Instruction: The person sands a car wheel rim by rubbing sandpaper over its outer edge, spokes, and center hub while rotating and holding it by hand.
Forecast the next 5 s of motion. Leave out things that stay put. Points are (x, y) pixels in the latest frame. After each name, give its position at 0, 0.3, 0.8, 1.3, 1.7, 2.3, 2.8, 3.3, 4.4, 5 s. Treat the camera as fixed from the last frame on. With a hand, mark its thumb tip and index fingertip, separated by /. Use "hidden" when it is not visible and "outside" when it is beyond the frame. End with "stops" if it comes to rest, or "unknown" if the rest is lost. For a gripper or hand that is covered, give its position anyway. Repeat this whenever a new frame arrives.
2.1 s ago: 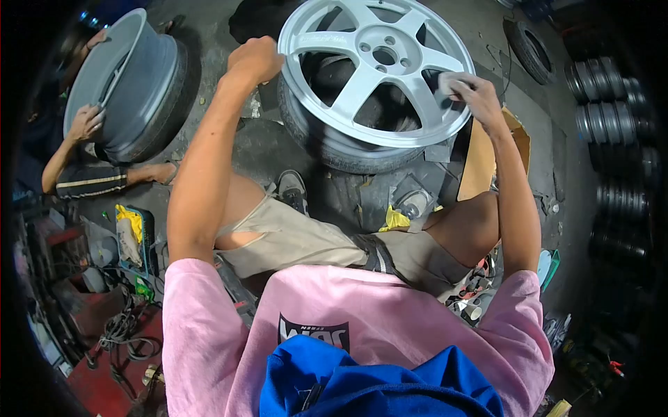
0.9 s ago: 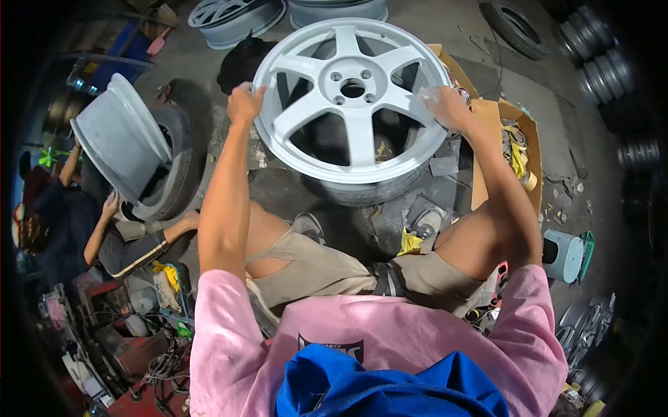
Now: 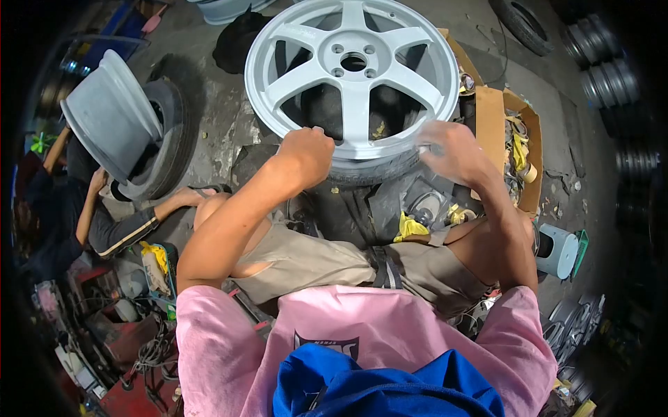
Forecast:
small grey sandpaper piece: (425, 148) (417, 154) (379, 154) (351, 166) (417, 188) (440, 177) (450, 118) (419, 134) (480, 97) (482, 112)
left hand: (327, 159)/(312, 154) (320, 157)/(304, 135) (294, 143)/(293, 135) (297, 148)/(301, 141) (374, 161)/(376, 150) (413, 131)/(408, 126) (417, 125)/(414, 120) (361, 144)/(360, 137) (378, 165)/(373, 158) (438, 121)/(438, 107)
right hand: (427, 158)/(423, 146) (423, 163)/(409, 153) (386, 165)/(374, 155) (359, 172)/(353, 163) (416, 187)/(420, 179) (438, 176)/(440, 165) (459, 129)/(451, 119) (427, 152)/(415, 141) (487, 109)/(476, 96) (484, 117)/(484, 108)

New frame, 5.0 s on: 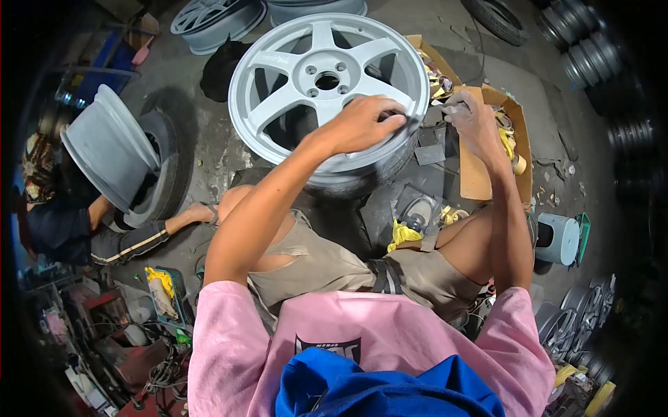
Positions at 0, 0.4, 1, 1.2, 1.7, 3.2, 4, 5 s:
small grey sandpaper piece: (450, 108) (442, 106) (334, 131) (329, 112) (341, 101) (359, 67) (398, 108) (363, 88)
left hand: (403, 124)/(403, 111) (332, 158)/(319, 94) (299, 102)/(270, 92) (297, 92)/(272, 95) (297, 84)/(279, 95) stops
right hand: (452, 113)/(451, 104) (446, 112)/(445, 104) (335, 146)/(328, 130) (333, 127)/(323, 112) (342, 111)/(336, 99) (357, 77)/(356, 66) (392, 111)/(396, 101) (362, 94)/(362, 84)

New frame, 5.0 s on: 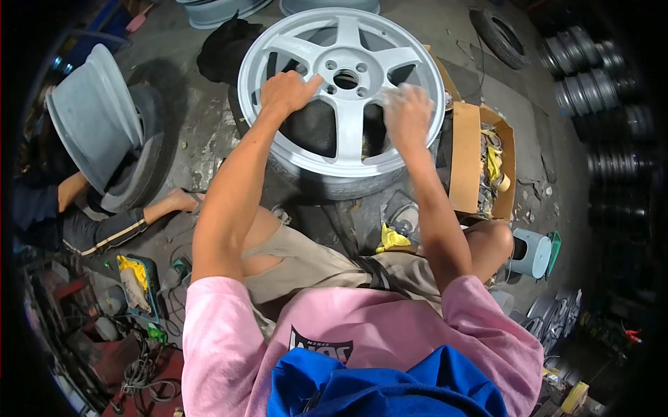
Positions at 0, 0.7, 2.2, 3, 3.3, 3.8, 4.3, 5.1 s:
small grey sandpaper piece: (389, 97) (412, 57) (316, 85) (346, 124) (340, 105) (351, 132) (377, 162) (338, 135)
left hand: (320, 81)/(294, 88) (320, 79)/(295, 89) (299, 64)/(293, 88) (320, 83)/(295, 86) (321, 84)/(295, 87) (322, 81)/(294, 87) (324, 81)/(300, 86) (305, 141)/(295, 138)
right hand: (387, 103)/(389, 93) (405, 57)/(410, 56) (316, 96)/(308, 83) (350, 139)/(341, 121) (337, 119)/(336, 100) (353, 137)/(349, 121) (376, 171)/(366, 162) (339, 135)/(335, 130)

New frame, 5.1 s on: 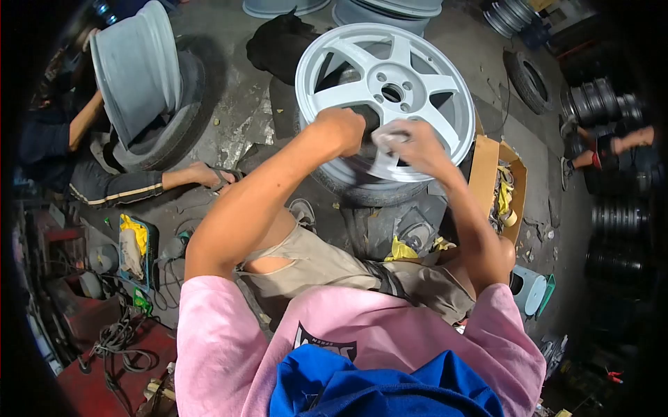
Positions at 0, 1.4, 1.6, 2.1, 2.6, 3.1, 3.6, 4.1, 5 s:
small grey sandpaper piece: (385, 140) (407, 119) (402, 154) (412, 128) (398, 108) (401, 157) (394, 163) (383, 160) (397, 163)
left hand: (353, 138)/(343, 134) (362, 108)/(335, 90) (365, 106)/(336, 87) (366, 107)/(343, 96) (365, 107)/(342, 92) (371, 100)/(340, 88) (374, 101)/(340, 91) (369, 103)/(337, 90) (364, 108)/(337, 89)
right hand: (386, 139)/(383, 134) (399, 124)/(408, 124) (393, 145)/(402, 151) (402, 125)/(411, 131) (388, 109)/(399, 114) (394, 157)/(406, 155) (390, 166)/(398, 158) (376, 165)/(388, 159) (389, 167)/(401, 161)

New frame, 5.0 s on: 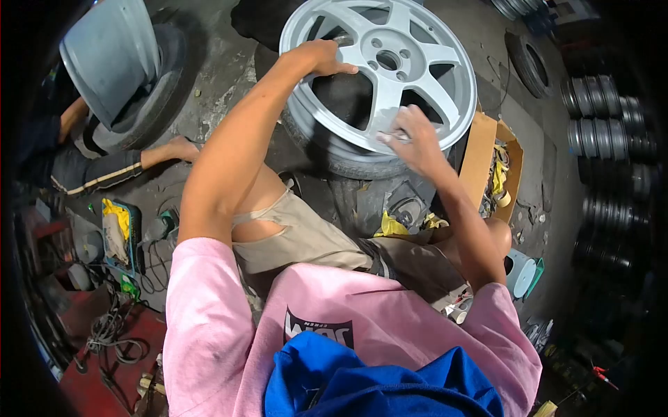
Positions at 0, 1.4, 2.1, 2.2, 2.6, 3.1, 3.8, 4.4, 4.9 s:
small grey sandpaper piece: (392, 134) (393, 73) (406, 116) (412, 140) (480, 130) (469, 136) (432, 141) (386, 134) (329, 99)
left hand: (357, 74)/(327, 53) (363, 77)/(364, 53) (356, 98)/(390, 77) (357, 98)/(390, 79) (388, 172)/(407, 141) (403, 124)/(397, 81) (352, 128)/(344, 126) (286, 52)/(274, 51) (299, 59)/(277, 55)
right hand: (384, 139)/(397, 132) (381, 78)/(393, 79) (395, 113)/(407, 119) (405, 137)/(419, 142) (474, 128)/(480, 125) (467, 140)/(472, 141) (431, 154)/(425, 145) (388, 143)/(381, 140) (329, 104)/(324, 100)

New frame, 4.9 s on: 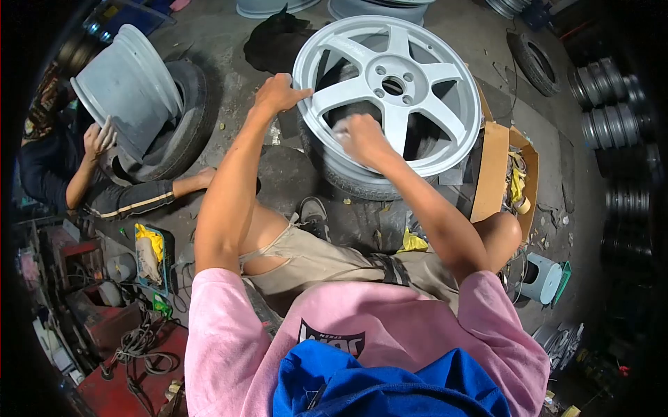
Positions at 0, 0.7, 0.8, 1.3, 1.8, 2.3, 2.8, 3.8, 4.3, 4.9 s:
light grey six-spoke wheel rim: (389, 93) (390, 94) (389, 94) (391, 93) (390, 93) (390, 93) (390, 94) (390, 94) (390, 94) (399, 76)
small grey sandpaper piece: (341, 130) (340, 112) (334, 116) (388, 163) (402, 140) (408, 105) (384, 156) (495, 107) (482, 121) (490, 107)
left hand: (311, 94)/(290, 92) (313, 93)/(290, 88) (311, 91)/(289, 87) (309, 73)/(291, 77) (309, 74)/(291, 75) (311, 71)/(294, 71) (311, 70)/(294, 71) (312, 63)/(293, 69) (320, 48)/(299, 53) (317, 22)/(293, 34)
right hand: (341, 135)/(337, 132) (340, 124)/(336, 120) (335, 123)/(331, 120) (405, 175)/(388, 163) (413, 149)/(397, 133) (415, 125)/(403, 107) (393, 168)/(384, 158) (500, 113)/(495, 105) (482, 112)/(475, 115) (493, 101)/(486, 114)

